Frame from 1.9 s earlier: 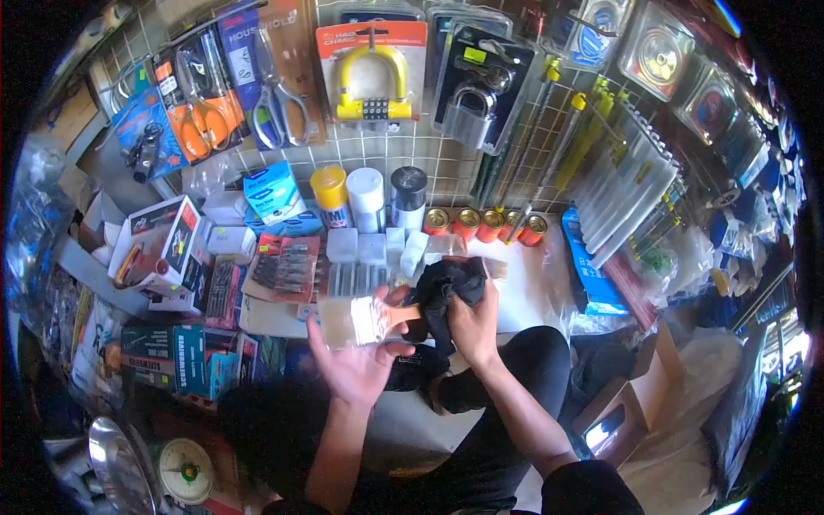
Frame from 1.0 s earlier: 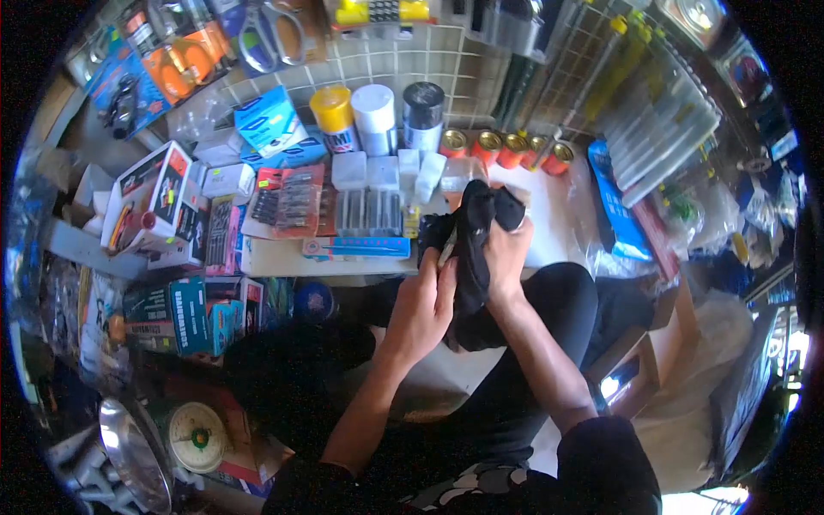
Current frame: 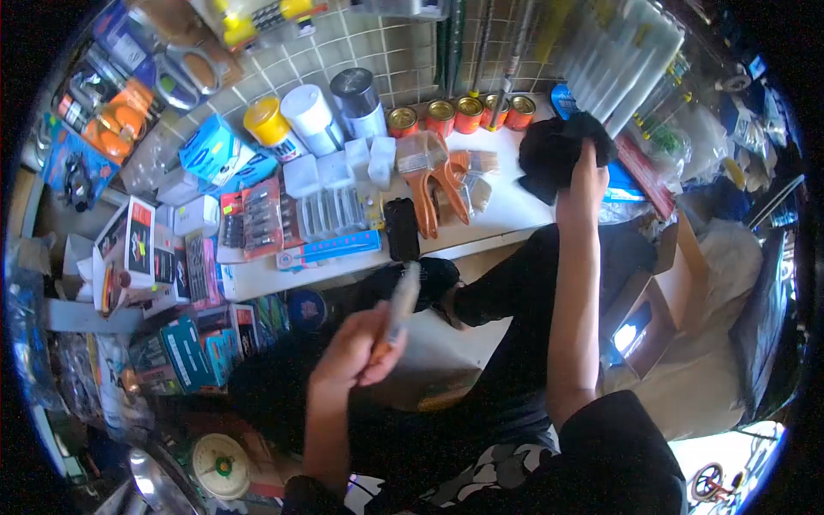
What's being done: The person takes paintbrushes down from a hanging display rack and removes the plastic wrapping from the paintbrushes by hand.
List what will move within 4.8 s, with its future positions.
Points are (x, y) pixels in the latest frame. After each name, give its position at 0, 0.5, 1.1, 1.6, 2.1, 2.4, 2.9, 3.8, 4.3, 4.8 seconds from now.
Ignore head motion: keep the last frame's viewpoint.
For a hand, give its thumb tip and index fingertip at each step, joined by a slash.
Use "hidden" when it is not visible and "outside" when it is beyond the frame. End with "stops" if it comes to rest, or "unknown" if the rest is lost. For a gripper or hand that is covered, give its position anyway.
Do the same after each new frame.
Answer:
orange-handled paintbrush: (397, 315) (314, 312) (324, 316) (328, 314) (327, 316) (327, 312) (326, 317) (307, 315) (303, 320) (310, 318)
black cloth: (559, 154) (520, 181) stops
left hand: (378, 302)/(389, 350) (295, 304)/(322, 322) (304, 308)/(334, 322) (306, 305)/(336, 331) (307, 305)/(335, 336) (305, 306)/(340, 324) (305, 308)/(338, 336) (286, 309)/(318, 331) (282, 315)/(317, 334) (287, 312)/(323, 320)
right hand: (584, 138)/(577, 128) (443, 282)/(435, 255) outside outside outside outside outside outside outside outside

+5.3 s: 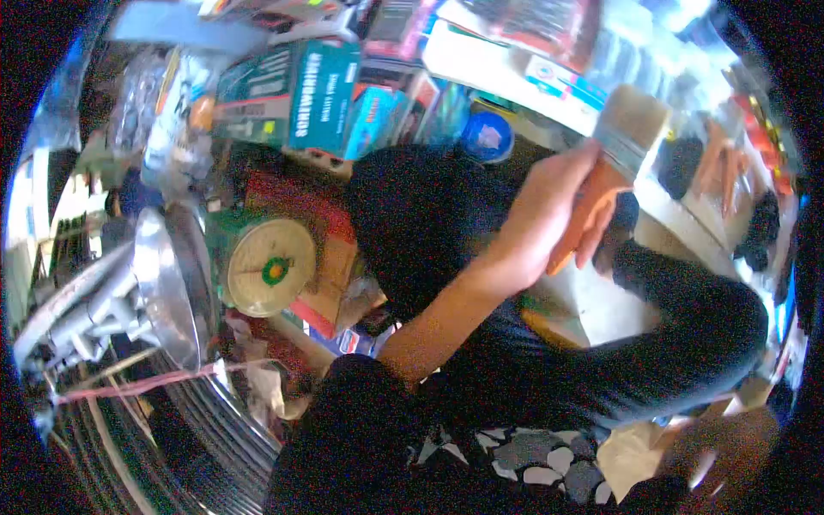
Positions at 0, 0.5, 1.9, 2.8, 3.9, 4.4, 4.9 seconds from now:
orange-handled paintbrush: (608, 175) (600, 166) hidden hidden (667, 112) (656, 106) (670, 107)
left hand: (588, 139)/(614, 194) (576, 135)/(592, 201) (669, 148)/(645, 69) (621, 103)/(617, 91) (667, 127)/(644, 116) (661, 124)/(632, 107) (678, 133)/(654, 116)

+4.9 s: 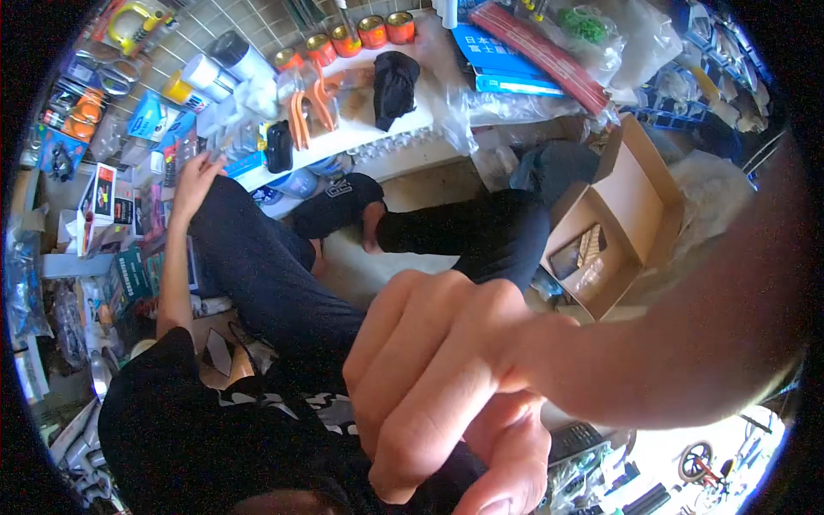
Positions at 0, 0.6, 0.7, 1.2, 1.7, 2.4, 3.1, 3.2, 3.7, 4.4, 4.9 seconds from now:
left hand: (223, 157)/(222, 160) (215, 158)/(215, 164) (214, 159)/(215, 162) (217, 158)/(217, 158) (218, 157)/(216, 158) (218, 155)/(217, 157) (219, 156)/(218, 158) (218, 157)/(216, 160) (217, 158)/(217, 163) (212, 161)/(211, 165) (211, 169)/(211, 173)
right hand: (496, 507)/(409, 464) outside/(331, 506) outside/(327, 489) (401, 475)/(349, 438) (473, 455)/(421, 428) (517, 448)/(449, 409) (542, 469)/(460, 425) (524, 471)/(442, 421) (480, 467)/(399, 416) (531, 388)/(422, 368) outside

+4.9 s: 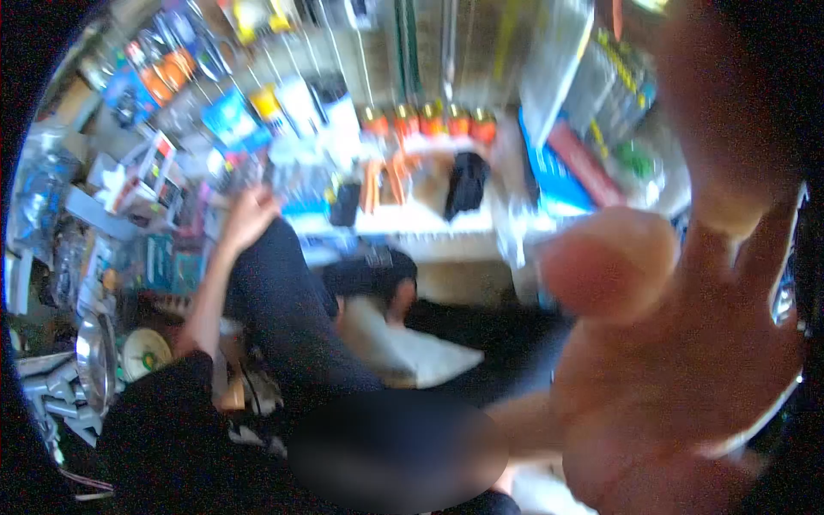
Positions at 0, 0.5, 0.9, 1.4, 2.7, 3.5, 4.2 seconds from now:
left hand: (280, 200)/(277, 204) (272, 203)/(267, 207) (277, 203)/(270, 204) (277, 199)/(273, 202) (276, 192)/(272, 195) (283, 190)/(280, 190) (285, 190)/(283, 188)
right hand: (724, 229)/(671, 215) (765, 206)/(723, 187) (769, 290)/(728, 259) (762, 393)/(728, 357) (571, 375)/(565, 360) stops

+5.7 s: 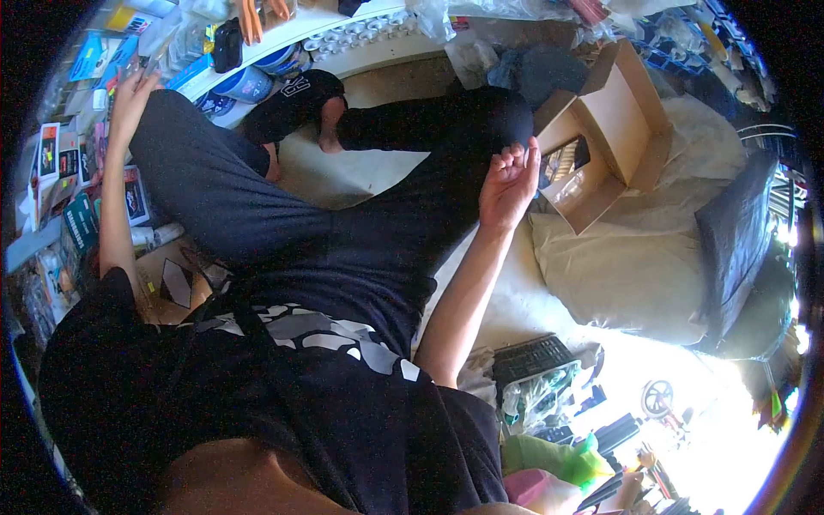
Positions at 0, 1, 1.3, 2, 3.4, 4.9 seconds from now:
orange-handled paintbrush: (146, 72) (145, 72) (146, 70) (147, 70) (203, 156) hidden
left hand: (156, 73)/(156, 75) (156, 72)/(154, 76) (157, 73)/(155, 74) (158, 71)/(154, 69) (207, 102)/(194, 96) unknown
right hand: (539, 155)/(532, 139) (539, 154)/(533, 138) (539, 154)/(533, 133) (540, 154)/(533, 133) (205, 66)/(213, 35) unknown

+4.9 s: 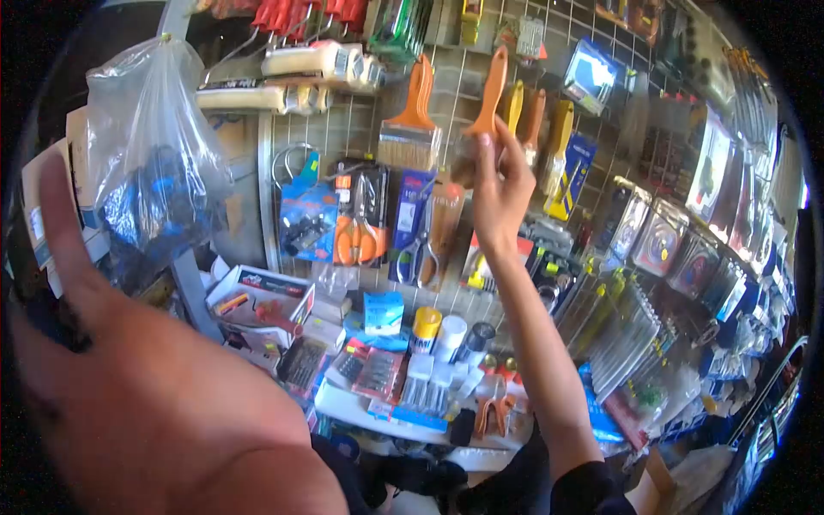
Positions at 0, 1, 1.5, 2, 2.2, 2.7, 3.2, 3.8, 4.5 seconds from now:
orange-handled paintbrush: (483, 125) (480, 109) (479, 108) (492, 110) (487, 116) (479, 112) (474, 112) hidden hidden
left hand: (221, 385)/(162, 309) (406, 394)/(403, 384) (412, 404)/(404, 383) (409, 401)/(403, 383) (410, 402)/(404, 385) (409, 404)/(401, 380) (420, 444)/(417, 436) (415, 444)/(414, 437) (421, 428)/(419, 426)
right hand: (483, 139)/(495, 123) (479, 117)/(490, 107) (483, 116)/(490, 108) (490, 123)/(494, 117) (491, 124)/(501, 114) (485, 122)/(485, 122) (480, 117)/(498, 105) (482, 237)/(478, 220) (492, 436)/(495, 418)

